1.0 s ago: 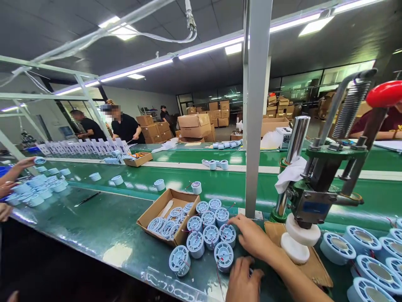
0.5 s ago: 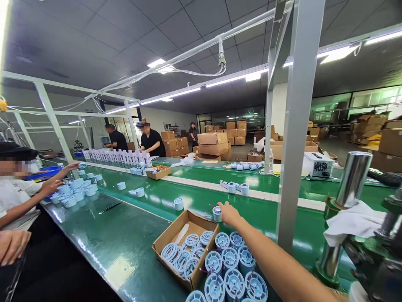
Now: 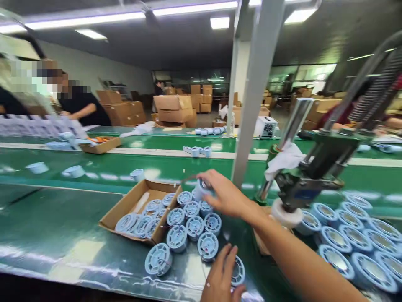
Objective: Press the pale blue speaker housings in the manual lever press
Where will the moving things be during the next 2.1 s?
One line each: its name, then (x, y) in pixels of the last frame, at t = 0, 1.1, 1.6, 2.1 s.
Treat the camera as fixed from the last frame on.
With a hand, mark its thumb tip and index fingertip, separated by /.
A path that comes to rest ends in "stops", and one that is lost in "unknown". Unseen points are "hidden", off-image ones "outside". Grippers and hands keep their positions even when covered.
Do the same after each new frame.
pale blue speaker housing with metal disc: hidden (258, 277) (260, 284) (251, 237)
right hand: (212, 202)/(201, 184) (263, 295)/(259, 254) (266, 294)/(275, 256) (329, 245)/(321, 212)

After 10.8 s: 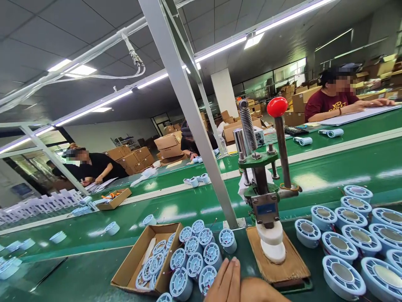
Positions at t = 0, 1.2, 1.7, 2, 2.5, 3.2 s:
right hand: (220, 282)/(208, 272) (216, 250)/(215, 236) (215, 256)/(215, 240) (219, 252)/(219, 241) (220, 248)/(220, 238) (216, 246)/(212, 243)

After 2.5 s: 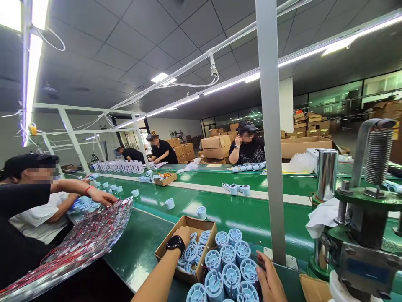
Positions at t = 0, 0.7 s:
left hand: (194, 236)/(191, 231) (202, 230)/(201, 227)

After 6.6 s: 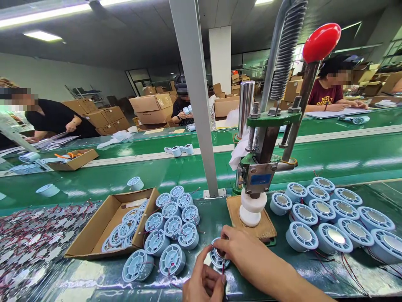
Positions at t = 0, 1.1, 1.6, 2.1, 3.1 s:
pale blue speaker housing with metal disc: (219, 255) (221, 257) (226, 264) (228, 264) (219, 223)
right hand: (227, 255)/(219, 255) (223, 261)/(222, 258) (228, 270)/(217, 260) (229, 271)/(215, 257) (221, 258)/(208, 257)

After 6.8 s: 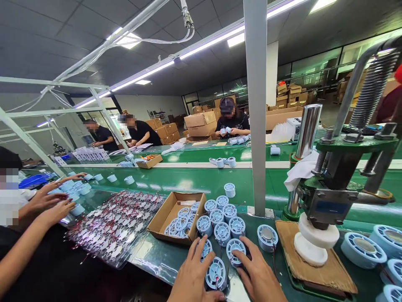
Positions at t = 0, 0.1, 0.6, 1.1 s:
pair of pale blue speaker housings: (210, 263) (211, 262) (214, 278) outside
left hand: (217, 298)/(216, 258) (217, 296)/(217, 258) outside/(214, 272) outside
right hand: (246, 267)/(232, 253) (247, 266)/(233, 252) (253, 281)/(239, 271) outside/(160, 296)

